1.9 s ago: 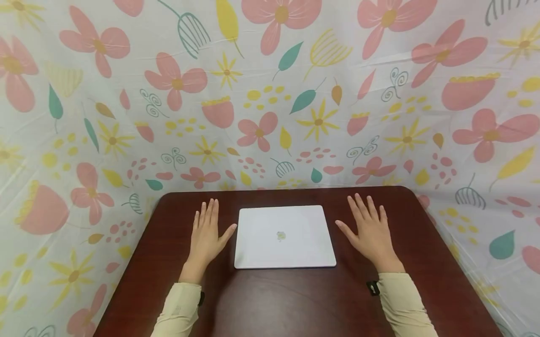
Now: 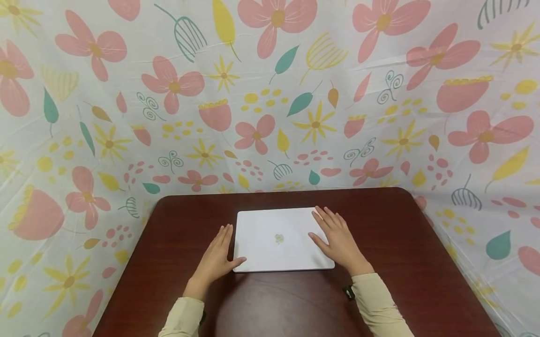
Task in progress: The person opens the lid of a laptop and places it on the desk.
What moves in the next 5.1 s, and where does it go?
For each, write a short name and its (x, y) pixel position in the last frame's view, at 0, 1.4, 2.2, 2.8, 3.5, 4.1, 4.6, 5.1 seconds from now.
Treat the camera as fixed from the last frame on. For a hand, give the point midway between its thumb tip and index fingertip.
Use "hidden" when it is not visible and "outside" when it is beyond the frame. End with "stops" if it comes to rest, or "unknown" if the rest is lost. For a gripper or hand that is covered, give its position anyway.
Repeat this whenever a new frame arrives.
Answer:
left hand: (247, 243) (249, 257) (249, 260) unknown
right hand: (321, 224) (302, 244) (296, 257) (294, 262) (292, 261) (292, 262) (292, 260) (293, 255)

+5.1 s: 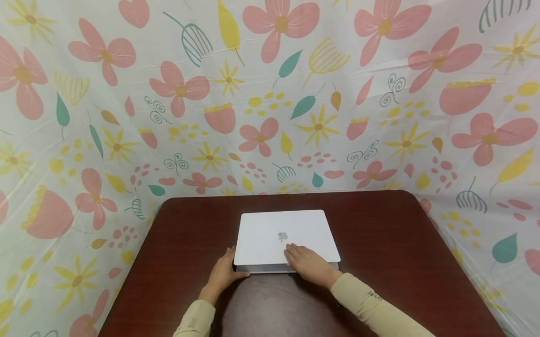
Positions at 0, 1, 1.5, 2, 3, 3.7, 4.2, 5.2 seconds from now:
silver laptop: (287, 242) (285, 241) (285, 241) (286, 239) (285, 229) (285, 225) stops
right hand: (296, 257) (294, 239) (293, 227) (291, 211) (289, 183) (289, 172) (291, 164) (292, 165)

